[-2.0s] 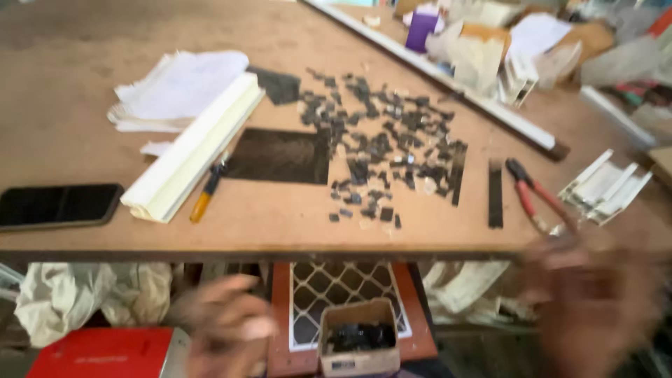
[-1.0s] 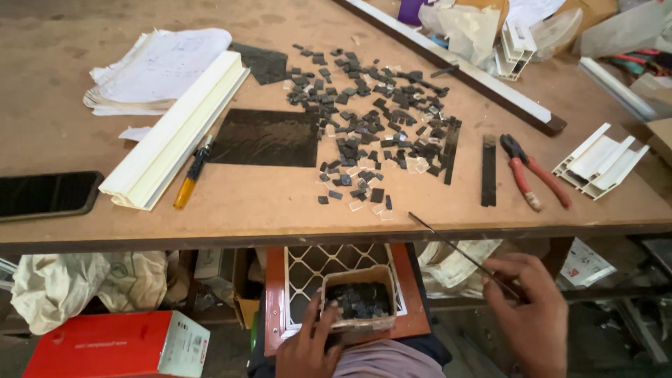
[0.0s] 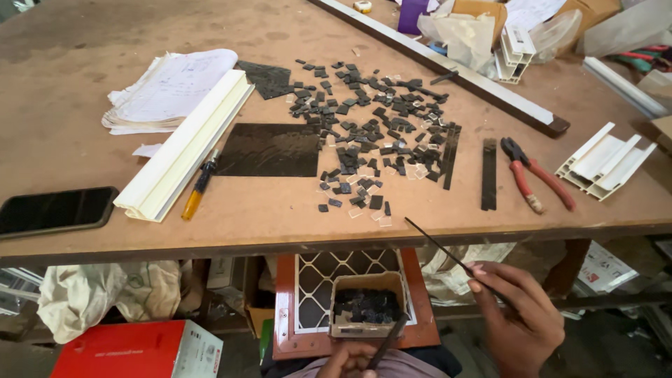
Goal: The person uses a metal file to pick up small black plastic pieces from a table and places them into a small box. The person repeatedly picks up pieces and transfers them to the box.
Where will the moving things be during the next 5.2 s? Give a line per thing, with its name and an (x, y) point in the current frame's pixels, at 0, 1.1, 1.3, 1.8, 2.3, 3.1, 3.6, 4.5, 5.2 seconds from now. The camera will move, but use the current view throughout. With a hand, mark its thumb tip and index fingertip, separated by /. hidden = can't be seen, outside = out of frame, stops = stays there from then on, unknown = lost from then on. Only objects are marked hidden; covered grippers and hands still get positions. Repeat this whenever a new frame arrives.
thin dark strip: (462, 265) (426, 260) (435, 270) (439, 246) (438, 263) (428, 273) (421, 250) (419, 240) (478, 295)
textured gray file-like strip: (386, 344) (366, 299) (367, 298) (350, 297) (363, 296) (362, 298) (357, 310) (323, 308) (270, 286)
brown frame with white lattice mesh: (352, 296) (352, 296) (352, 296) (352, 296) (352, 296) (352, 296) (352, 296) (352, 296) (331, 277)
narrow black plastic piece: (387, 209) (387, 209) (387, 209) (387, 209) (370, 227) hidden hidden hidden hidden
left hand: (378, 363)/(371, 341) (365, 310)/(365, 285) (365, 311)/(365, 286) (342, 318)/(349, 287) (358, 317)/(362, 286) (357, 319)/(362, 288) (347, 339)/(353, 304) (323, 334)/(320, 312) (283, 298)/(267, 297)
right hand: (474, 277)/(483, 268) (436, 284)/(442, 271) (449, 288)/(454, 278) (456, 266)/(462, 258) (454, 283)/(461, 275) (456, 296)/(460, 292) (435, 268)/(441, 260) (436, 253)/(441, 251) (496, 292)/(483, 293)

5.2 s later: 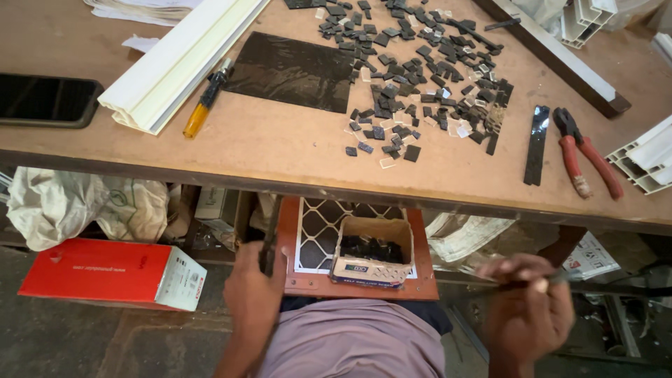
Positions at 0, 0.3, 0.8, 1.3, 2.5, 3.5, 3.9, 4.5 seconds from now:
thin dark strip: (514, 286) hidden hidden hidden hidden (521, 216) (466, 217) (435, 225)
textured gray file-like strip: (270, 236) (274, 226) hidden hidden (246, 242) (358, 279) (373, 271) (371, 271)
small cardboard box of black pieces: (373, 251) (373, 250) (397, 222) (407, 220) (368, 245) (373, 241) stops
left hand: (284, 251)/(265, 247) (286, 244)/(280, 235) (295, 207)/(293, 199) (287, 216)/(286, 213) (260, 251)/(259, 243) (356, 303)/(372, 282) (371, 293)/(381, 255) (371, 285)/(377, 252)
right hand: (538, 286)/(520, 283) (390, 288)/(395, 261) (423, 243)/(425, 230) (435, 238)/(435, 221) (389, 277)/(384, 257) (557, 224)/(542, 210) (467, 234)/(480, 225) (435, 245)/(442, 234)

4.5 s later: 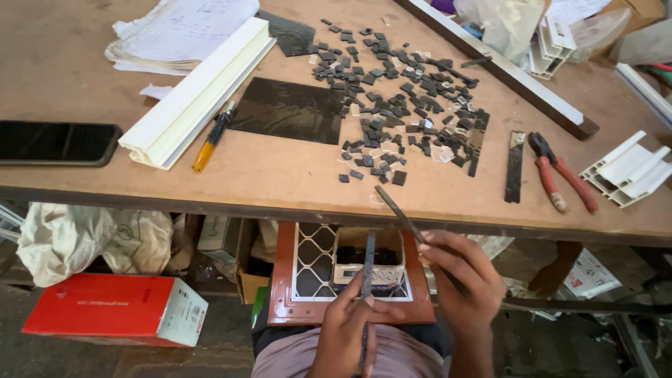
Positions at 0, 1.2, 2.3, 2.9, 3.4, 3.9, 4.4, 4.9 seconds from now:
thin dark strip: (420, 237) (444, 217) (447, 245) (445, 254) (441, 266) (430, 268) (424, 268) (419, 274)
larger square black plastic piece: (399, 178) (397, 180) (391, 199) (386, 206) stops
left hand: (367, 298)/(372, 268) (359, 304)/(369, 273) (361, 309)/(372, 279) (358, 310)/(367, 278) (368, 292)/(381, 262) (369, 284)/(383, 255) stops
right hand: (422, 255)/(426, 244) (442, 232)/(446, 219) (447, 266)/(455, 254) (445, 273)/(453, 259) (444, 283)/(450, 270) (442, 296)/(436, 276) (429, 288)/(428, 276) (428, 300)/(423, 287)

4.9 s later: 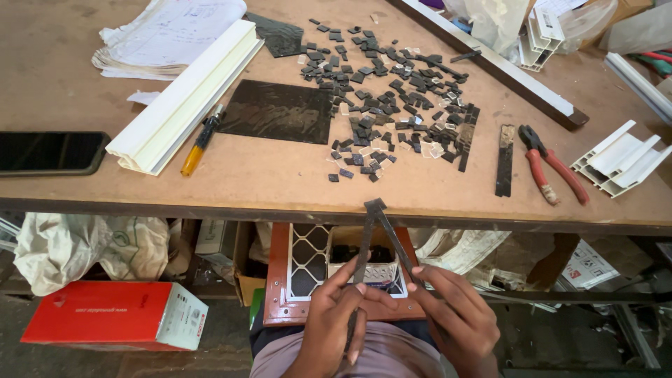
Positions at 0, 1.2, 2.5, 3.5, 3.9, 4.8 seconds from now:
thin dark strip: (410, 268) (392, 283) (388, 284) (379, 233) (386, 240) (405, 298)
textured gray file-like strip: (360, 273) (318, 297) (310, 287) (333, 277) (336, 271) (339, 305)
small cardboard box of black pieces: (362, 256) (362, 256) (363, 270) stops
small square black plastic piece: (333, 177) (333, 177) (333, 177) (331, 202) (336, 204) hidden
left hand: (359, 282)/(371, 252) (315, 322)/(324, 295) (310, 300)/(319, 279) (330, 302)/(342, 275) (332, 292)/(346, 266) (336, 326)/(351, 301)
right hand: (419, 293)/(413, 280) (404, 294)/(405, 287) (375, 289)/(370, 274) (387, 255)/(383, 239) (399, 261)/(392, 246) (417, 316)/(412, 302)

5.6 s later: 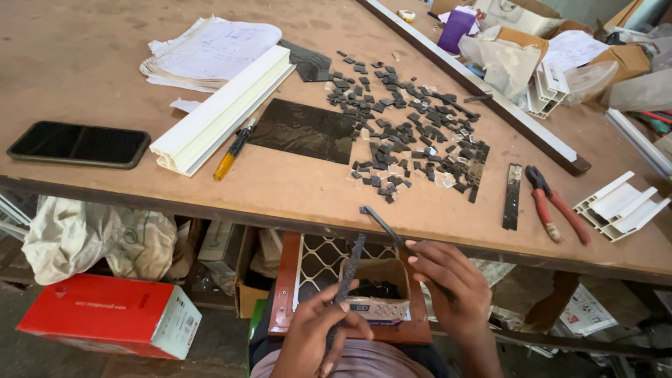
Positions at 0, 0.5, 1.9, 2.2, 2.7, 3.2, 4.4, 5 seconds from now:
thin dark strip: (407, 250) (398, 304) (421, 247) (426, 250) (415, 278) (418, 286) (425, 264) (429, 271)
textured gray file-like strip: (344, 283) (345, 299) (358, 279) (365, 279) (363, 283) (357, 303) (371, 276) (370, 277)
small black plastic piece: hidden hidden (393, 209) (388, 212) (382, 233) hidden hidden hidden
small black plastic piece: hidden hidden hidden hidden hidden (397, 189) (393, 208) (393, 209)
left hand: (343, 301)/(356, 285) (342, 313)/(359, 297) (351, 287)/(368, 279) (361, 290)/(377, 282) (358, 289)/(376, 282) (343, 319)/(361, 325) (366, 288)/(382, 277) (366, 287)/(384, 276)
right hand: (412, 272)/(414, 256) (394, 329)/(395, 311) (431, 273)/(428, 258) (433, 277)/(429, 258) (431, 314)/(426, 299) (434, 331)/(429, 321) (438, 302)/(436, 285) (449, 303)/(440, 286)

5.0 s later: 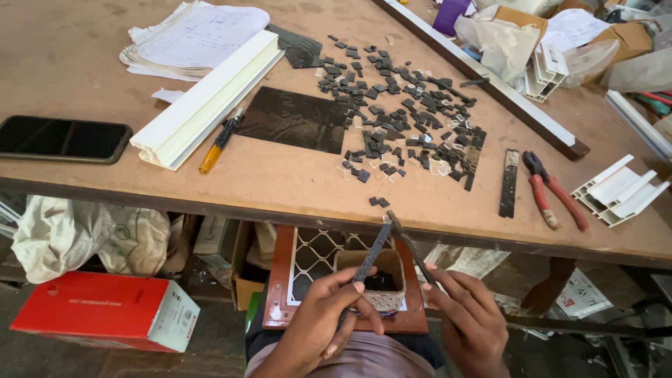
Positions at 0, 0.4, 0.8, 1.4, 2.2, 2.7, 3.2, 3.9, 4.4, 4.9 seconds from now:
thin dark strip: (420, 265) (419, 266) (416, 274) (392, 305) (399, 302) (412, 237) (414, 250) (414, 259) (411, 248) (413, 240)
textured gray file-like strip: (361, 272) (362, 272) (362, 275) (348, 312) (353, 317) (357, 273) (357, 273) (356, 274) (358, 288) (349, 269)
small black plastic piece: (383, 203) (383, 203) (383, 203) (383, 203) (383, 203) (384, 200) (380, 212) (377, 224) hidden hidden
left hand: (357, 283)/(375, 271) (356, 283)/(374, 272) (357, 287)/(376, 276) (344, 318)/(364, 312) (345, 332)/(366, 327) (351, 288)/(370, 274) (353, 285)/(371, 274) (353, 286)/(373, 276) (344, 321)/(344, 290) (344, 285)/(360, 271)
right hand: (441, 297)/(431, 281) (436, 302)/(430, 284) (433, 309)/(430, 296) (417, 341)/(408, 321) (422, 344)/(414, 322) (424, 266)/(416, 247) (430, 281)/(425, 264) (437, 294)/(425, 274) (433, 287)/(426, 269) (425, 267)/(423, 251)

